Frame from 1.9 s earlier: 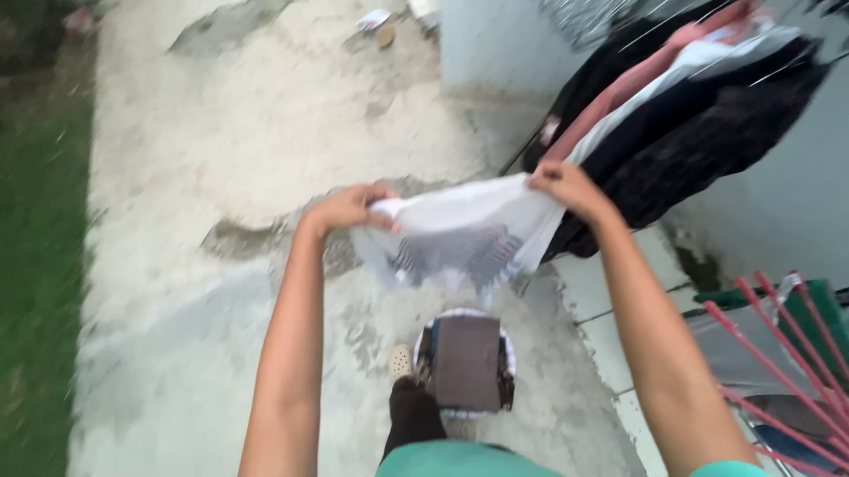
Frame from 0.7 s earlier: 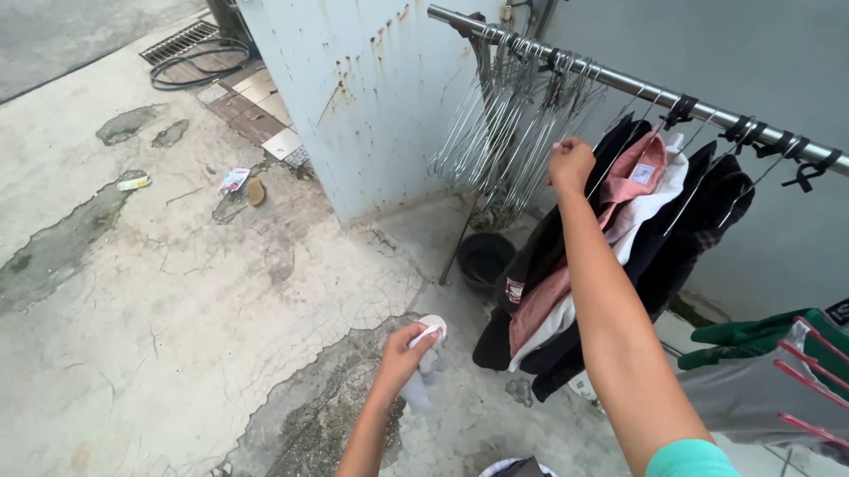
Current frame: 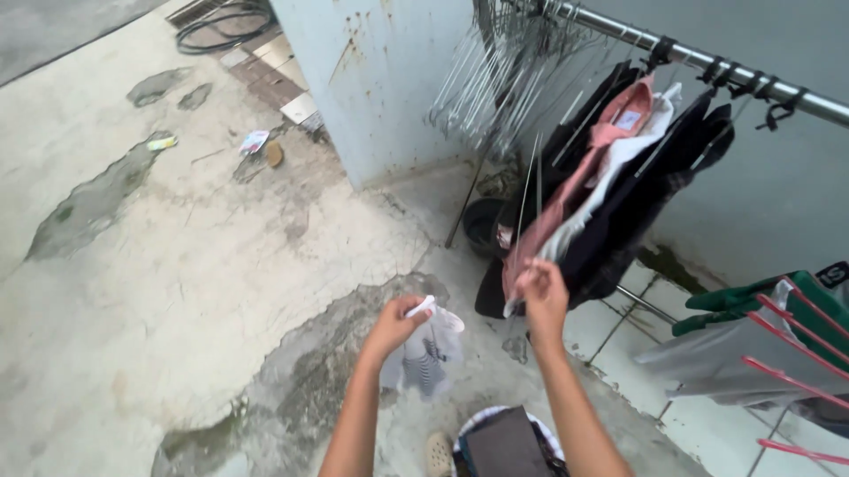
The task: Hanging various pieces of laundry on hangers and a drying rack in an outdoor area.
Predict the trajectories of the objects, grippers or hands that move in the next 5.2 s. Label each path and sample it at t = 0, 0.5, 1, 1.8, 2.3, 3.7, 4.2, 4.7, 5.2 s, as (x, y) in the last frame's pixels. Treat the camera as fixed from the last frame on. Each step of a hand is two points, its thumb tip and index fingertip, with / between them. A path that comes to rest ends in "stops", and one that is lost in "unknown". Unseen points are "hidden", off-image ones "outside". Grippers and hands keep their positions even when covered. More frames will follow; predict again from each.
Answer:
white striped T-shirt: (427, 350) (462, 453) outside outside outside (625, 473) outside outside outside
wire hanger: (528, 225) (668, 366) (561, 475) (610, 452) (627, 461) (638, 421) (618, 403) (601, 431) (606, 440)
left hand: (430, 313)/(431, 307) (472, 406)/(469, 390) outside outside outside outside/(540, 474) outside outside outside
right hand: (525, 273)/(528, 261) (696, 376)/(679, 384) (582, 459)/(578, 468) (642, 439)/(642, 444) (650, 453)/(649, 458) (641, 414)/(639, 427) (611, 383)/(607, 393) (593, 421)/(589, 427) (596, 438)/(590, 441)

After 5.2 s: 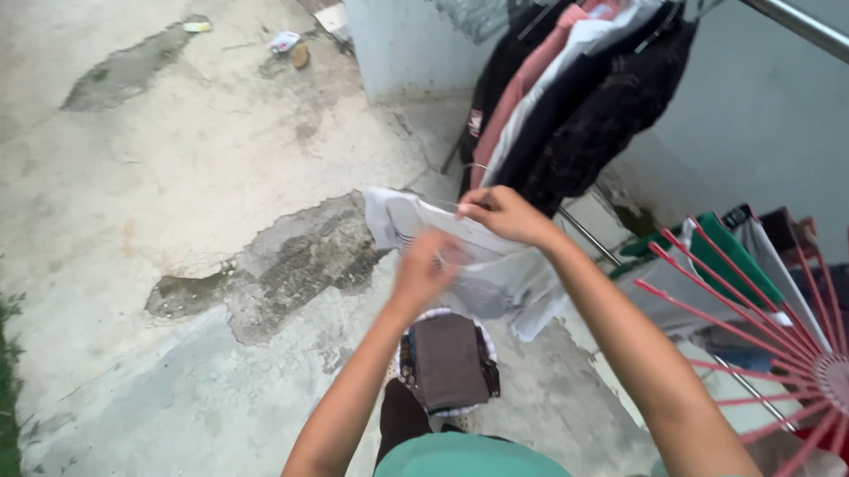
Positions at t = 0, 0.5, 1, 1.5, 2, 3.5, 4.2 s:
white striped T-shirt: (475, 265) (485, 253) (508, 248) (568, 271) (574, 287) (623, 155) (623, 155)
wire hanger: (471, 215) (527, 190) (537, 178) (613, 214) (621, 216) hidden hidden
left hand: (456, 258)/(453, 243) (385, 223)/(384, 220) (505, 175)/(502, 171) (548, 197)/(552, 175) (557, 301)/(557, 277) (467, 252)/(470, 248) (433, 347)/(434, 326)
right hand: (462, 208)/(460, 217) (528, 181)/(529, 195) (531, 183)/(527, 194) (620, 216)/(605, 214) (635, 193)/(633, 187) (552, 239)/(550, 221) (463, 389)/(461, 386)

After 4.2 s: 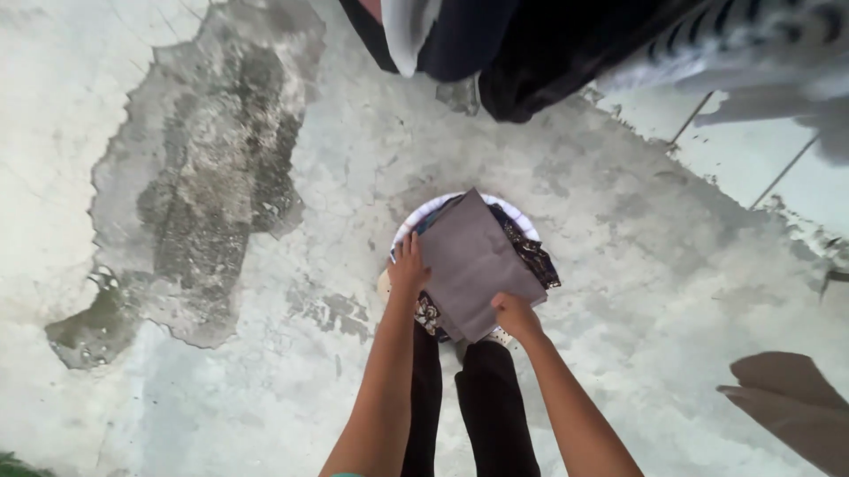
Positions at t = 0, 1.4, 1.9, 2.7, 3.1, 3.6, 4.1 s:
gray-brown trousers: (475, 265) outside hidden hidden hidden hidden hidden
left hand: (430, 265)/(415, 232) outside unknown

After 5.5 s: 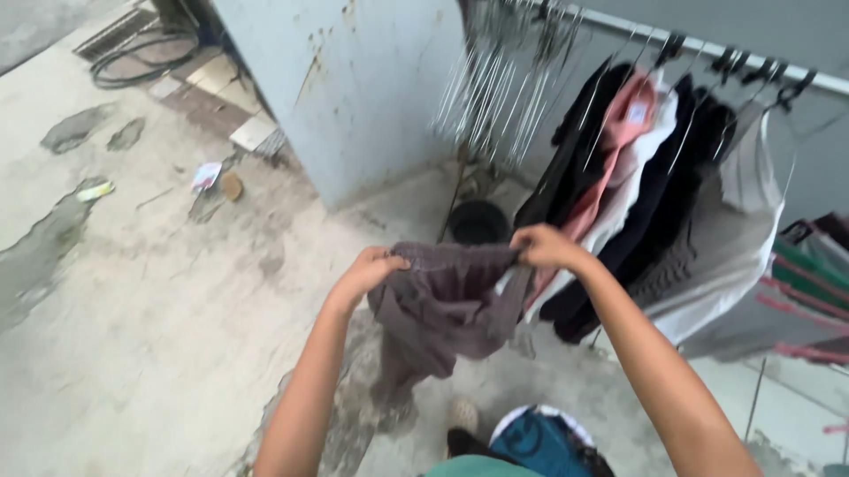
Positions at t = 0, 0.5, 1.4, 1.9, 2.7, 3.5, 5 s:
gray-brown trousers: (444, 307) (443, 271) (452, 249) (449, 242) (491, 237) (481, 241) (308, 324)
wire hanger: hidden hidden (551, 116) (551, 110) (579, 127) (572, 266) (339, 372)
left hand: (402, 262)/(405, 268) (446, 233)/(455, 229) (445, 227)/(453, 228) (445, 221)/(452, 222) (495, 213)/(498, 216) (500, 237)/(520, 243) (330, 274)/(334, 280)
right hand: (524, 250)/(517, 242) (551, 75)/(562, 68) (565, 72)/(567, 63) (563, 72)/(566, 61) (601, 70)/(603, 62) (598, 286)/(591, 281) (334, 381)/(338, 377)

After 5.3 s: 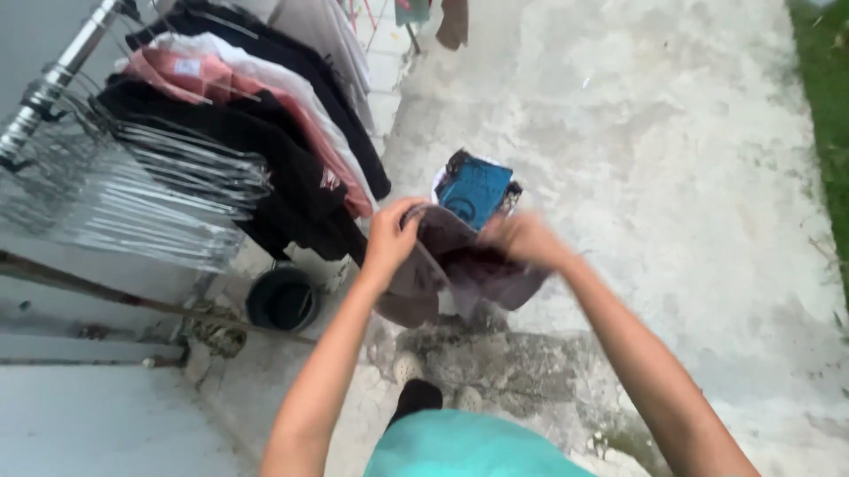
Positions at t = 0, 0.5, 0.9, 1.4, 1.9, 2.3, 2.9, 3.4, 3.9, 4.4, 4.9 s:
gray-brown trousers: (458, 272) (445, 258) (442, 237) (443, 240) (429, 217) (435, 221) (437, 225) (442, 233) (438, 246) (448, 236) (447, 219)
wire hanger: (484, 241) (467, 223) (463, 208) (467, 198) (472, 186) (471, 179) (463, 199) (464, 200) (457, 220) (462, 204) (456, 182)
left hand: (418, 212)/(424, 201) (400, 216)/(409, 203) (403, 246)/(408, 233) (415, 220)/(416, 211) (414, 145)/(409, 135) (397, 129)/(394, 122) (424, 160)/(425, 145) (438, 166)/(437, 129) (448, 193)/(462, 144) (447, 190)/(447, 174) (452, 144)/(425, 143)
right hand: (497, 227)/(489, 232) (480, 213)/(470, 212) (473, 209)/(465, 204) (478, 195)/(471, 194) (486, 202)/(475, 200) (488, 190)/(479, 187) (464, 193)/(464, 195) (462, 202)/(470, 208) (454, 221)/(452, 217) (463, 206)/(470, 179) (527, 220)/(539, 187)

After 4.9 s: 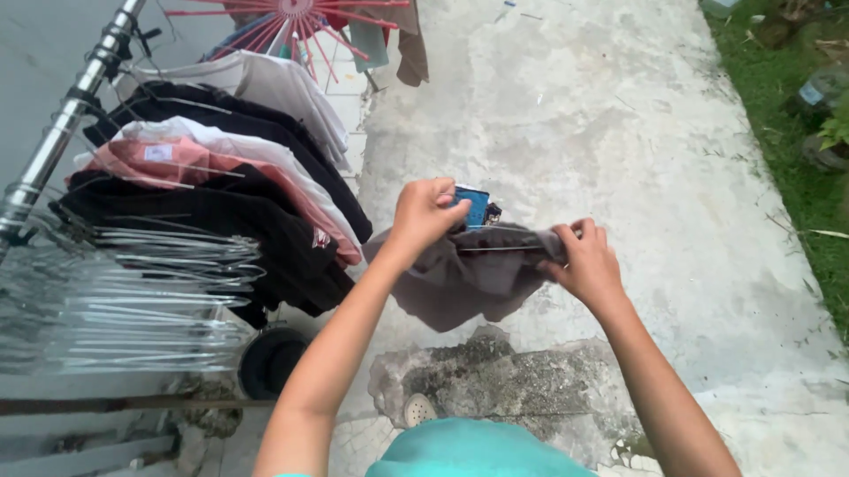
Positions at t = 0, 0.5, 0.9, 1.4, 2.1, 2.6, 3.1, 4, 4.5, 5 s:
gray-brown trousers: (467, 276) (461, 251) (453, 228) (445, 226) (470, 204) (433, 142) (395, 91) (242, 66) (241, 58) (249, 84)
wire hanger: (475, 241) (442, 223) (420, 198) (445, 199) (472, 181) (433, 118) (389, 75) (197, 31) (229, 52) (181, 40)
left hand: (464, 205)/(437, 207) (418, 209)/(398, 208) (396, 151)/(377, 163) (448, 143)/(422, 148) (370, 184)/(353, 163) (344, 151)/(327, 134) (273, 77)/(266, 65) (275, 95)/(266, 72) (223, 67)/(181, 65) (194, 58)/(163, 53)
right hand: (544, 262)/(550, 228) (588, 189)/(575, 178) (572, 232)/(564, 228) (511, 206)/(516, 188) (511, 165)/(500, 159) (477, 83)/(480, 75) (426, 37)/(424, 30) (255, 63)/(248, 52) (285, 51)/(282, 42) (236, 58)/(227, 52)

